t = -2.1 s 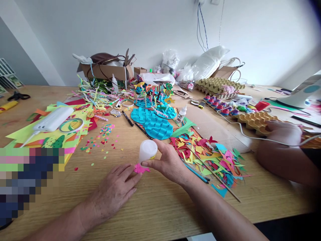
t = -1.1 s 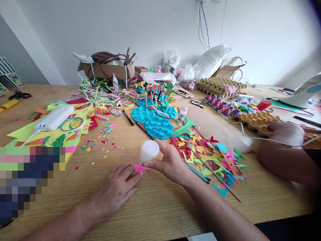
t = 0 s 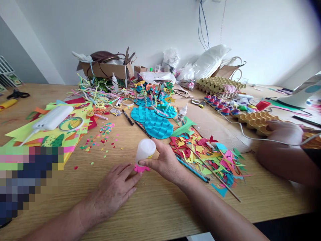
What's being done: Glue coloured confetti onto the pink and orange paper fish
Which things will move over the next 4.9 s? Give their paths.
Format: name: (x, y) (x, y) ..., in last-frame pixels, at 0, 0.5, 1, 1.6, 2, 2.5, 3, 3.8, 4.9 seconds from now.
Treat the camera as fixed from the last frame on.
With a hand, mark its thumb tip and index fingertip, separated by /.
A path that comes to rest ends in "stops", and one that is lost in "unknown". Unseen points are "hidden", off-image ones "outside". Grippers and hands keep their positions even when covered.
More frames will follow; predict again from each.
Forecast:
right hand: (137, 162)/(144, 153) (137, 160)/(142, 150) (139, 159)/(144, 149) (141, 161)/(147, 150) (139, 164)/(145, 154) (138, 167)/(142, 156) (134, 169)/(140, 156) (137, 161)/(143, 152) (141, 165)/(147, 155)

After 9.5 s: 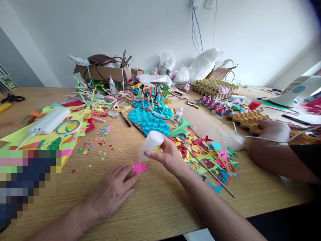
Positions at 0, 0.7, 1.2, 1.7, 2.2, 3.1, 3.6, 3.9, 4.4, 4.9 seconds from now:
white glue bottle with yellow label: (151, 145) (158, 138) (144, 137) (132, 123) stops
blue confetti dot: hidden hidden hidden hidden hidden hidden hidden hidden (95, 144) (126, 153)
left hand: (129, 185)/(140, 176) (129, 176)/(139, 163) (148, 143)/(147, 129) (135, 125)/(133, 120) (129, 127)/(130, 120) (88, 146)/(89, 148) (91, 145)/(91, 149) (91, 145)/(92, 148) (95, 144)/(94, 147) (127, 153)/(126, 155)
right hand: (144, 154)/(148, 141) (163, 131)/(161, 132) (151, 127)/(145, 131) (152, 138)/(151, 139) (159, 143)/(154, 143) (153, 175)/(150, 178) (153, 174)/(150, 177) (155, 175)/(151, 178) (153, 173)/(150, 178) (129, 154)/(130, 155)

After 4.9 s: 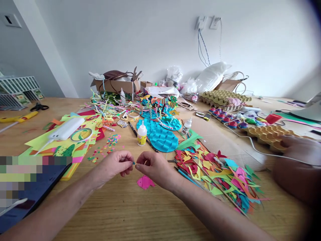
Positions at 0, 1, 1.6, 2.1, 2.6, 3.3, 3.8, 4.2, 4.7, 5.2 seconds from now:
blue confetti dot: (134, 165) (140, 170) (141, 173) (143, 176) hidden hidden hidden (142, 182) stops
left hand: (134, 165)/(133, 166) (140, 173)/(139, 174) (141, 174)/(139, 177) (138, 177)/(138, 181) (132, 183)/(141, 187) stops
right hand: (136, 166)/(137, 167) (145, 172)/(141, 175) (146, 174)/(143, 176) (149, 176)/(145, 179) (147, 179)/(146, 182) (146, 179)/(146, 182) (144, 179)/(146, 180) (146, 177)/(145, 179) (145, 179)/(143, 183) (146, 179)/(144, 182)

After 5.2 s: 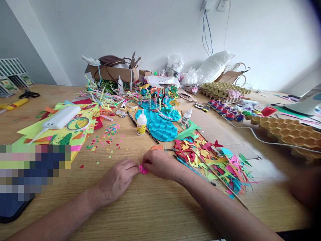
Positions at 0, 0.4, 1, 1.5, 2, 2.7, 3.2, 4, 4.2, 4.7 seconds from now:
left hand: (133, 171)/(142, 173) (132, 171)/(142, 173) (134, 172)/(143, 174) (133, 172)/(143, 172) (128, 164)/(137, 165) (101, 136)/(96, 137) (100, 135)/(97, 136) (131, 145)/(130, 142) (139, 154)/(138, 151) (137, 156)/(139, 153)
right hand: (147, 166)/(144, 168) (146, 167)/(144, 170) (146, 166)/(143, 169) (148, 165)/(144, 167) (153, 160)/(149, 163) (157, 171)/(156, 177) (160, 171)/(160, 179) (154, 161)/(151, 165) (147, 156)/(143, 157) (145, 156)/(143, 160)

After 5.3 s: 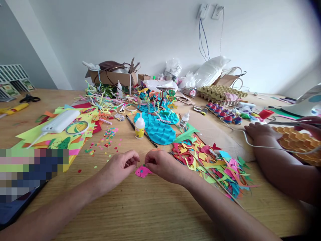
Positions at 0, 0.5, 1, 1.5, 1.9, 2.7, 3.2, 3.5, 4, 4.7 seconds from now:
left hand: (135, 166)/(139, 165) (134, 179)/(143, 176) stops

